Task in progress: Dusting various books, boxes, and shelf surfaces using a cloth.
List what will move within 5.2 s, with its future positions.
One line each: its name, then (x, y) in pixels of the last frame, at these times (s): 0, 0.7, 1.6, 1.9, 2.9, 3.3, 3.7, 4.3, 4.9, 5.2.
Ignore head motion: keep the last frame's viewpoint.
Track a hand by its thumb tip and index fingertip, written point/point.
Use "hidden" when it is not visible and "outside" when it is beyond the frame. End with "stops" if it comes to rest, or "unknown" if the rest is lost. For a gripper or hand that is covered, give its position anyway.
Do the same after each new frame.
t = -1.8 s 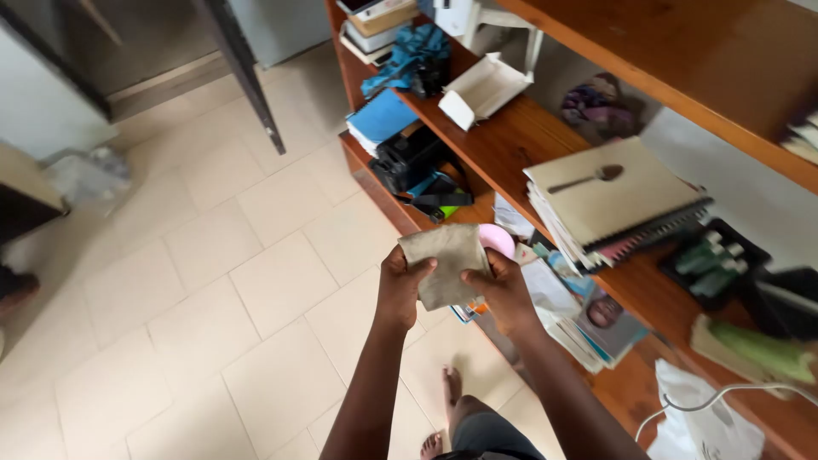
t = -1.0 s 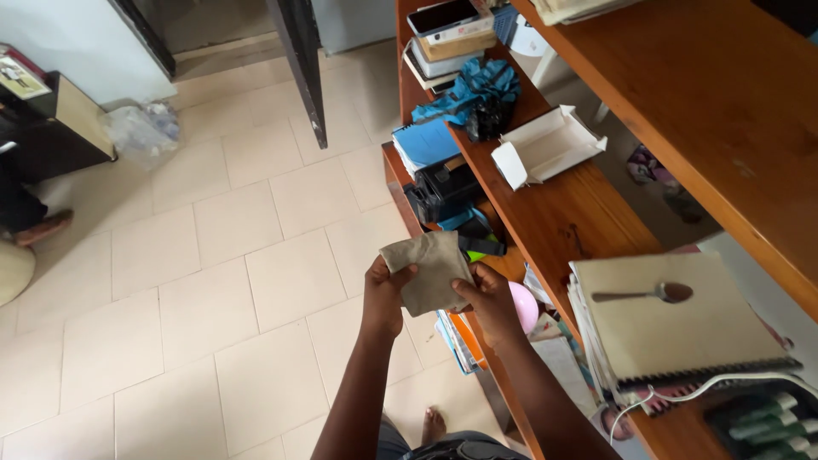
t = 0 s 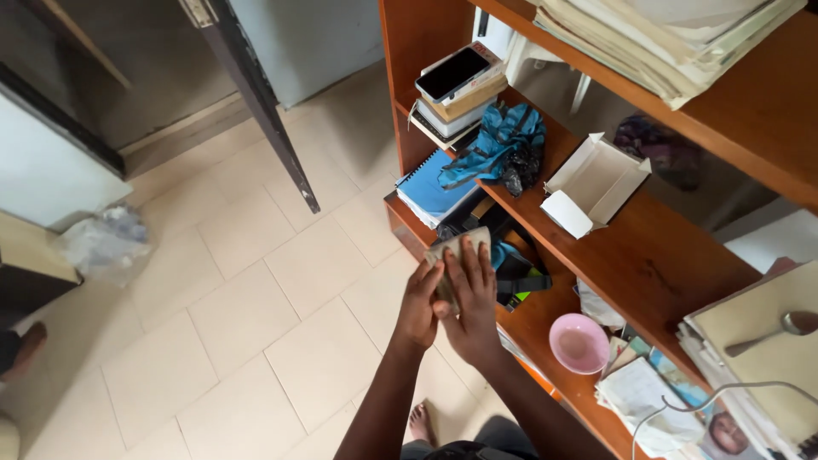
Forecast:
grey-beige dusting cloth: (458, 256) (442, 211) (463, 156) (456, 152) (447, 162) (455, 136) (506, 49) (545, 2) (463, 73) (469, 89)
smartphone in a blue-grey case: (452, 74) (452, 74) (452, 74) (456, 77) (452, 93) (452, 38) outside outside outside outside
left hand: (438, 263)/(450, 248) (441, 213)/(451, 210) (428, 121)/(434, 116) (430, 107)/(424, 96) (432, 99)/(443, 120) (427, 39)/(430, 70) outside (449, 58)/(450, 62) (450, 107)/(451, 107) (451, 100)/(458, 89)
right hand: (433, 301)/(450, 250) (450, 218)/(440, 194) (461, 129)/(463, 138) (455, 125)/(456, 123) (454, 143)/(452, 137) (464, 118)/(464, 106) (528, 21)/(535, 6) outside (445, 85)/(463, 62) (454, 109)/(461, 85)

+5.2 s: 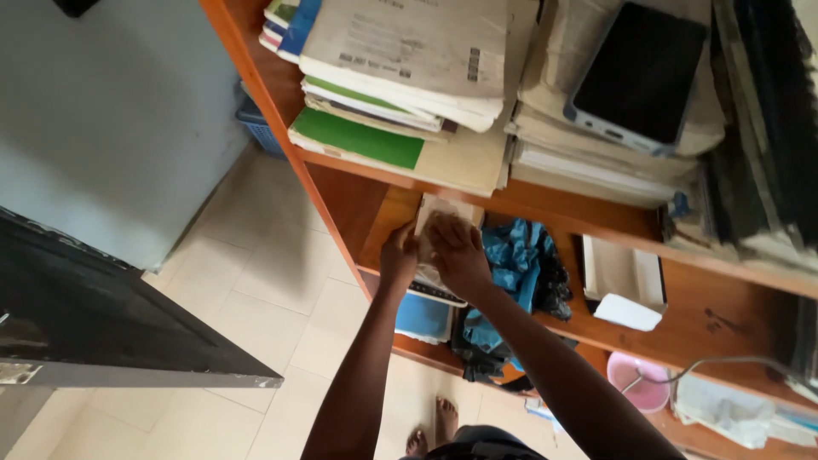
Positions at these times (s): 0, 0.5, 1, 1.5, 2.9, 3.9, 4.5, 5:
grey-beige dusting cloth: (440, 230) (435, 230) (431, 229) (452, 233) (526, 271) (756, 438) outside outside
white 120W charger box: (450, 226) (450, 226) (450, 226) (441, 230) (478, 313) (762, 403) outside outside
left hand: (413, 239)/(415, 221) (416, 237)/(416, 218) (417, 242)/(407, 218) (438, 265)/(435, 222) (454, 358)/(467, 287) (719, 406)/(714, 349) outside outside
right hand: (434, 259)/(429, 229) (423, 204)/(431, 195) (433, 240)/(433, 213) (450, 252)/(443, 222) (535, 266)/(541, 242) (703, 429)/(772, 408) outside outside

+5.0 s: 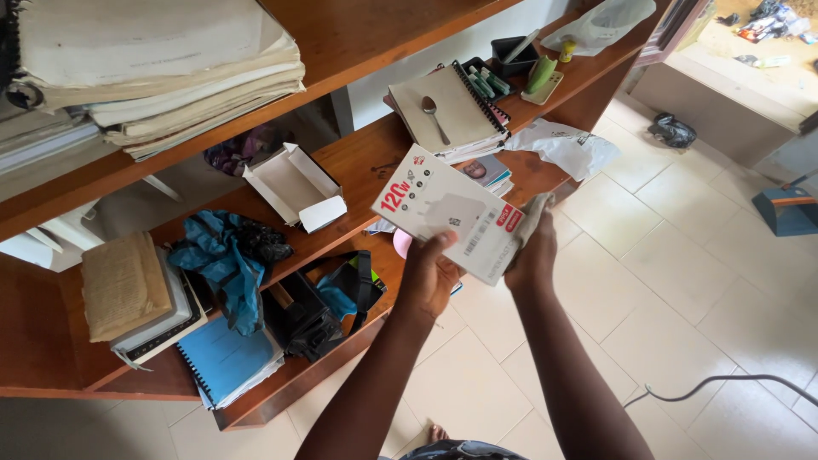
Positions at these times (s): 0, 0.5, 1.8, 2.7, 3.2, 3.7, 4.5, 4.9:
grey-beige dusting cloth: (533, 217) (476, 242) (459, 253) (473, 287) (487, 267) (445, 283) (426, 288) (439, 283)
white 120W charger box: (447, 213) (427, 201) (419, 207) (418, 228) (434, 229) (438, 223) (416, 227) (409, 231)
left hand: (452, 237)/(453, 213) (438, 221)/(427, 198) (407, 229)/(412, 208) (403, 227)/(404, 205) (417, 228)/(400, 201) (421, 236)/(409, 200) (390, 242)/(421, 229) (378, 239)/(404, 221)
right hand: (551, 206)/(527, 196) (478, 257)/(489, 212) (448, 285)/(439, 243) (478, 277)/(467, 245) (487, 243)/(466, 230) (452, 269)/(462, 226) (411, 315)/(417, 256) (440, 280)/(456, 223)

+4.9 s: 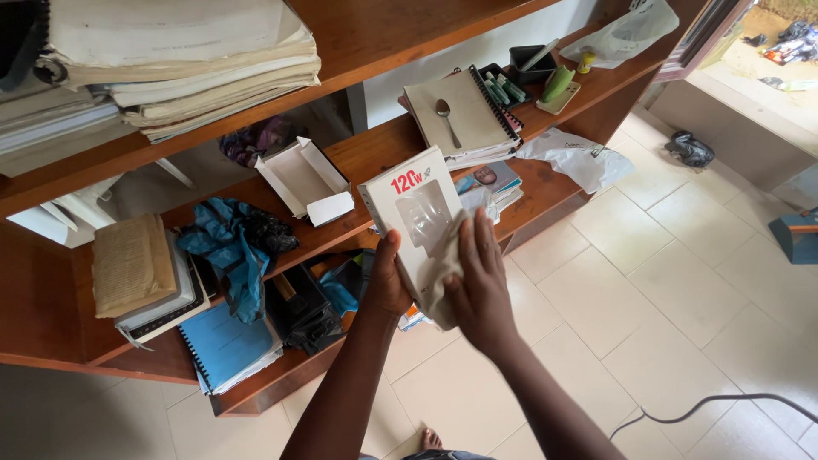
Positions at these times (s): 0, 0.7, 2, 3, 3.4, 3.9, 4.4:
grey-beige dusting cloth: (447, 279) (430, 264) (327, 248) (259, 253) (247, 318) (205, 289) (138, 310)
white 120W charger box: (421, 227) (381, 226) (271, 260) (205, 274) (143, 295) (125, 293) (102, 305)
left hand: (389, 233)/(416, 218) (357, 224)/(369, 203) (285, 299)/(267, 260) (223, 315)/(201, 280) (154, 316)/(138, 291) (149, 327)/(100, 299) (141, 337)/(76, 309)
right hand: (449, 276)/(467, 220) (425, 264)/(427, 210) (335, 226)/(322, 226) (257, 226)/(236, 229) (243, 302)/(242, 281) (202, 262)/(202, 261) (123, 293)/(125, 273)

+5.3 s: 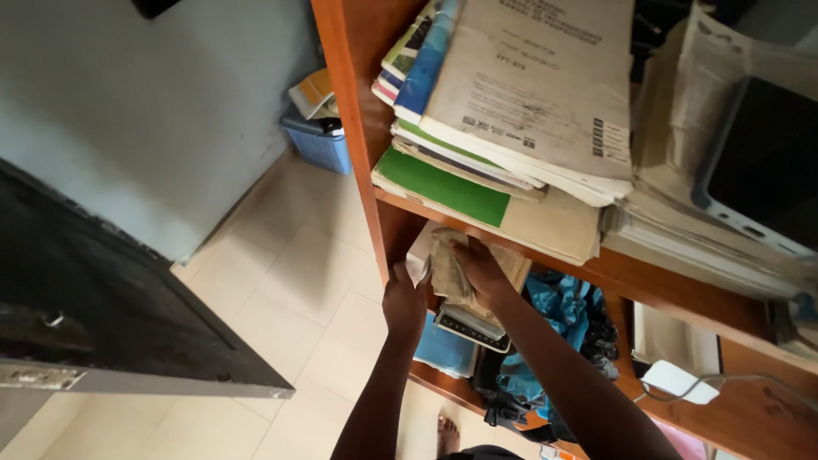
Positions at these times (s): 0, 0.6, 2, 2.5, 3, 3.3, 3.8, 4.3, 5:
grey-beige dusting cloth: (450, 268) (428, 268) (507, 306) (529, 315) (477, 381) outside outside outside outside
white 120W charger box: (423, 253) (410, 252) (411, 272) stops
yellowed paperback with a portrait on the back: (498, 273) (498, 273) (490, 296) (491, 306) (466, 402) outside outside outside outside
left hand: (423, 281)/(403, 265) (409, 293)/(392, 279) (464, 283)/(454, 280) (465, 314)/(467, 289) (445, 404)/(447, 342) (411, 455)/(400, 374) outside/(372, 417) outside/(324, 386) outside/(351, 410)
right hand: (453, 243)/(450, 238) (440, 245)/(425, 245) (514, 283)/(520, 269) (536, 299)/(529, 294) (449, 405)/(451, 359) outside/(410, 443) outside outside outside

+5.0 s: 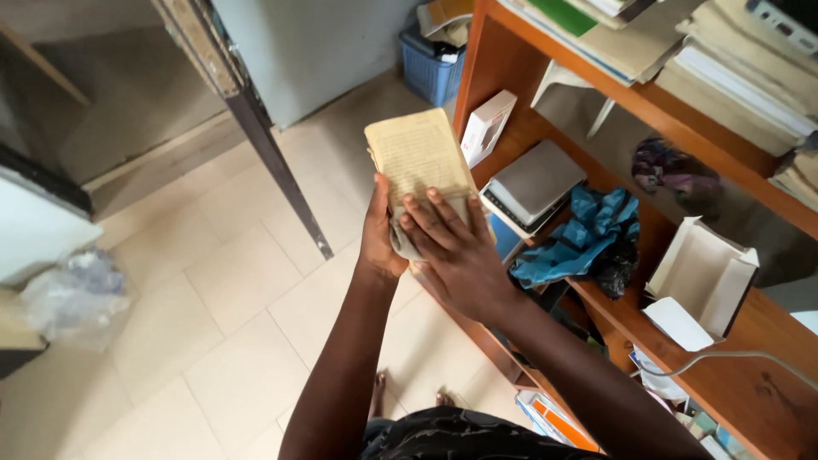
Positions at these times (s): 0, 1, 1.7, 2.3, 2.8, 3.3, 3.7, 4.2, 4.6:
grey-beige dusting cloth: (432, 227) (400, 179) (443, 199) (428, 191) (392, 228) (374, 251) (393, 179) (386, 222) (392, 183)
yellowed paperback with a portrait on the back: (423, 179) (403, 201) (373, 187) (387, 159) (361, 211) (364, 213) (384, 230) (355, 211) (363, 223)
left hand: (375, 176)/(418, 168) (356, 197)/(402, 184) (357, 190)/(361, 164) (398, 197)/(360, 162) (327, 209)/(363, 187) (316, 219)/(366, 199) (345, 217)/(387, 204) (319, 203)/(354, 181) (322, 210)/(353, 190)
right hand: (416, 268)/(405, 219) (389, 202)/(379, 157) (442, 206)/(432, 188) (411, 220)/(419, 173) (389, 258)/(390, 210) (370, 289)/(361, 238) (385, 212)/(394, 157) (389, 250)/(390, 202) (395, 219)/(391, 163)

